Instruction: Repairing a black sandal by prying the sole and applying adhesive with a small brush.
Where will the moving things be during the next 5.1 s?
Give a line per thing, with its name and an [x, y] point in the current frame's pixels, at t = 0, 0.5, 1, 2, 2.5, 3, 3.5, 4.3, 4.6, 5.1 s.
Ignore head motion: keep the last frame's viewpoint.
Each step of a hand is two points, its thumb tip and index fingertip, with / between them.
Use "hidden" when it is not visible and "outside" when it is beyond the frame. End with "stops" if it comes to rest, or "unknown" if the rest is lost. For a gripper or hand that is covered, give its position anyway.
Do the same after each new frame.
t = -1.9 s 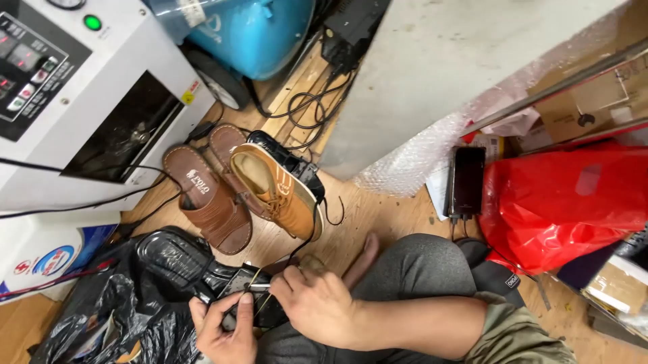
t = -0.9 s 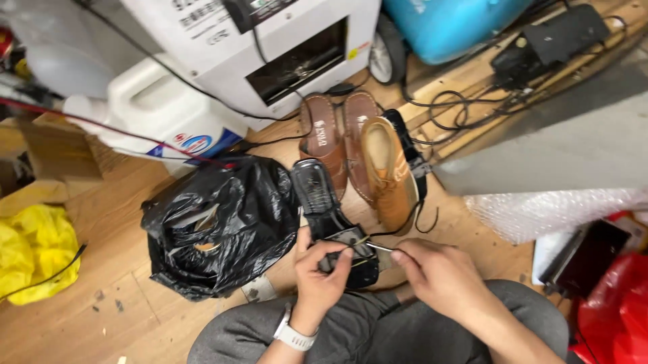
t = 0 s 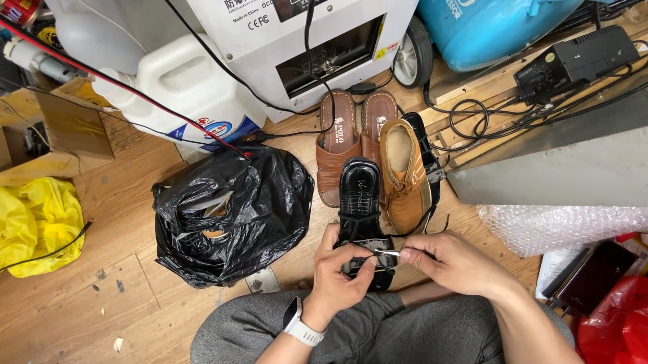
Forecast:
black patent sandal with straps: [361, 220] [372, 229] [375, 234] [356, 230] [315, 211] [309, 215] [339, 224] [342, 217] stops
thin metal prying tool: [389, 253] [401, 231] [419, 222] outside [615, 319] [573, 355] [404, 260] [396, 254] stops
left hand: [372, 257]/[372, 255] [380, 262]/[379, 263] [383, 265]/[381, 265] [356, 256]/[361, 258] [333, 231]/[333, 234] [336, 246]/[334, 246] [358, 261]/[357, 259] [361, 254]/[360, 253] [363, 256]/[362, 254] [365, 258]/[364, 256]
right hand: [401, 257]/[410, 269] [419, 241]/[410, 247] [436, 231]/[427, 236] outside unknown

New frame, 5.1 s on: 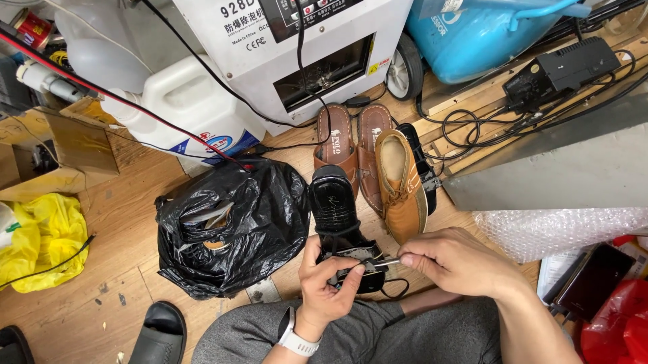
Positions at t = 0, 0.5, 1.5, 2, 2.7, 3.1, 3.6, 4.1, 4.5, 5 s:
black patent sandal with straps: [340, 226] [337, 225] [351, 233] [358, 234] [351, 234] [348, 233] [348, 232] [346, 233] [341, 235] [342, 236]
thin metal prying tool: [387, 262] [382, 260] [388, 260] [390, 263] [389, 266] [398, 267] [381, 281] [375, 272] [376, 278] [386, 266]
left hand: [360, 264]/[359, 263] [358, 260]/[358, 258] [369, 259]/[364, 261] [371, 258]/[369, 261] [375, 262]/[357, 269] [371, 260]/[344, 279] [374, 265]/[342, 284] [371, 263]/[344, 281] [368, 259]/[337, 283] [362, 256]/[333, 280]
right hand: [402, 260]/[418, 267] [398, 261]/[416, 269] [402, 261]/[419, 272] [404, 264]/[418, 272] [407, 272]/[416, 279] [414, 277]/[424, 278] [394, 263]/[381, 258] [388, 269]/[386, 260] [381, 275]/[384, 270] [401, 269]/[417, 279]

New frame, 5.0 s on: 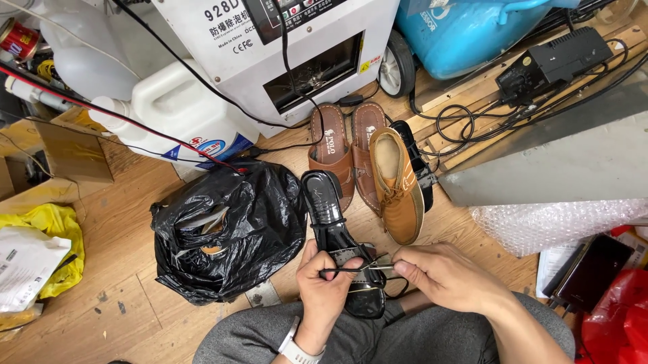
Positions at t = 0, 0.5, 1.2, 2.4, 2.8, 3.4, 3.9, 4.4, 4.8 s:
black patent sandal with straps: [336, 237] [334, 237] [342, 235] [352, 239] [353, 237] [358, 237] [358, 239] [360, 240] [363, 245]
thin metal prying tool: [381, 266] [379, 262] [375, 255] [393, 263] [393, 263] [389, 267] [389, 272] [387, 259] [386, 236]
left hand: [358, 256]/[328, 281] [359, 254]/[329, 281] [362, 254]/[337, 278] [370, 258]/[355, 265] [369, 262]/[360, 260] [380, 266]/[374, 261] [377, 265]/[373, 260] [381, 268]/[375, 262] [382, 271]/[376, 265]
right hand: [396, 268]/[412, 277] [393, 262]/[400, 274] [390, 257]/[389, 273] [407, 266]/[401, 278] [407, 264]/[404, 279] [404, 268]/[402, 282] [403, 272]/[401, 285] [400, 261]/[405, 273] [402, 243]/[403, 252]

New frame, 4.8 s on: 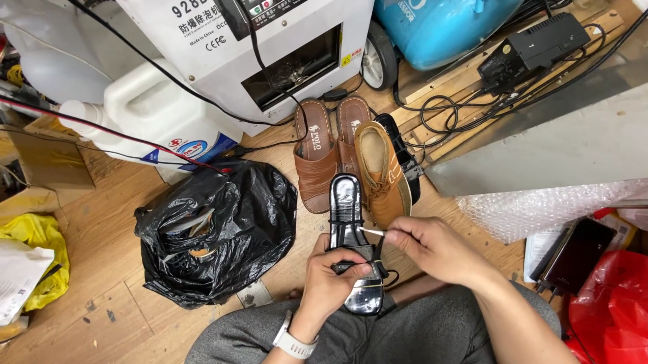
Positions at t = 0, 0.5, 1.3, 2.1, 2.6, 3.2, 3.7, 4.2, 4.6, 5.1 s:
thin metal prying tool: [373, 232] [421, 218] [386, 250] [397, 243] [382, 257] [393, 226] [395, 245] [379, 256] [403, 212] [407, 247]
left hand: [370, 266]/[365, 260] [363, 262]/[358, 259] [360, 260]/[354, 256] [364, 264]/[357, 260] [362, 263]/[356, 264] [361, 263]/[355, 262] [356, 261]/[350, 259] [361, 263]/[353, 259] [368, 270]/[360, 267] [361, 265]/[354, 264]
right hand: [389, 237]/[390, 247] [434, 232]/[434, 245] [399, 254]/[405, 257] [413, 249]/[412, 252] [396, 262]/[398, 260] [422, 234]/[400, 233] [409, 251]/[412, 259] [394, 259]/[400, 263] [429, 220]/[412, 222] [422, 252]/[428, 263]

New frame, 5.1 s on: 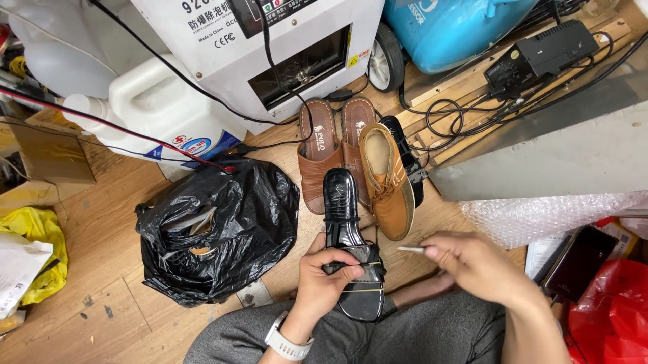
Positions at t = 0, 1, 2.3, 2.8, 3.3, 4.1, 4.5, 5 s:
black patent sandal with straps: [349, 241] [357, 246] [351, 242] [309, 225] [276, 221] [256, 220] [255, 219] [279, 220]
thin metal prying tool: [411, 249] [440, 185] [437, 208] [421, 253] hidden hidden [339, 212] [352, 213]
green-handled brush: hidden hidden hidden [360, 269] [341, 283] [345, 188] stops
dark reddish-brown strip: hidden hidden hidden [351, 246] [351, 246] [335, 245] [337, 219] [330, 219]
left hand: [365, 267]/[357, 265] [372, 275]/[363, 270] [368, 270]/[359, 269] [328, 250]/[321, 247] [294, 241]/[288, 239] [278, 240]/[271, 239] [277, 240]/[269, 238] [301, 245]/[292, 240]
right hand: [426, 255]/[432, 266] [451, 196]/[441, 198] [447, 209]/[437, 210] [423, 264]/[426, 262] [363, 282]/[363, 277] [344, 245]/[339, 233] [342, 230]/[346, 222] [358, 220]/[351, 227]

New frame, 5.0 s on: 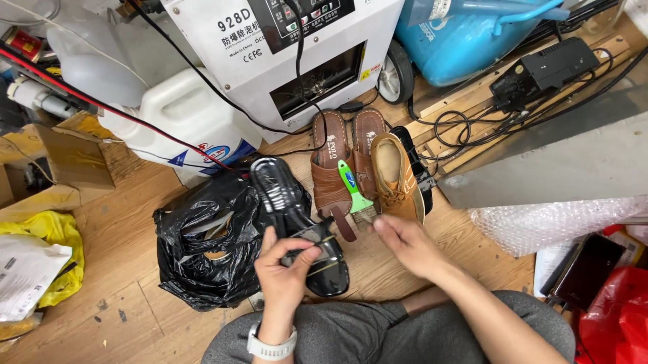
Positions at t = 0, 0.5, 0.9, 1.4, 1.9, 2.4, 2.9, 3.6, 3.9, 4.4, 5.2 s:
black patent sandal with straps: [298, 224] [331, 230] [338, 233] [344, 234] [350, 238] [345, 234] [340, 232] [347, 234] [347, 234] [350, 236] [346, 239]
thin metal prying tool: [367, 219] [384, 243] [380, 250] [384, 252] [404, 222] [457, 234] [393, 252] [380, 255] [378, 256] [382, 261] [384, 253]
left hand: [319, 249]/[311, 244] [347, 256]/[342, 254] [354, 257]/[350, 257] [359, 258]/[354, 255] [363, 263]/[359, 261] [360, 259]/[356, 257] [357, 258]/[352, 259] [363, 261]/[357, 260] [364, 261]/[359, 259] [366, 264]/[362, 264] [362, 261]/[357, 264]
right hand: [373, 226]/[365, 233] [398, 250]/[385, 243] [392, 256]/[377, 244] [396, 257]/[379, 246] [420, 228]/[410, 226] [478, 252]/[472, 247] [411, 259]/[398, 251] [393, 257]/[388, 267] [392, 259]/[391, 267] [395, 265]/[393, 266] [396, 255]/[390, 267]

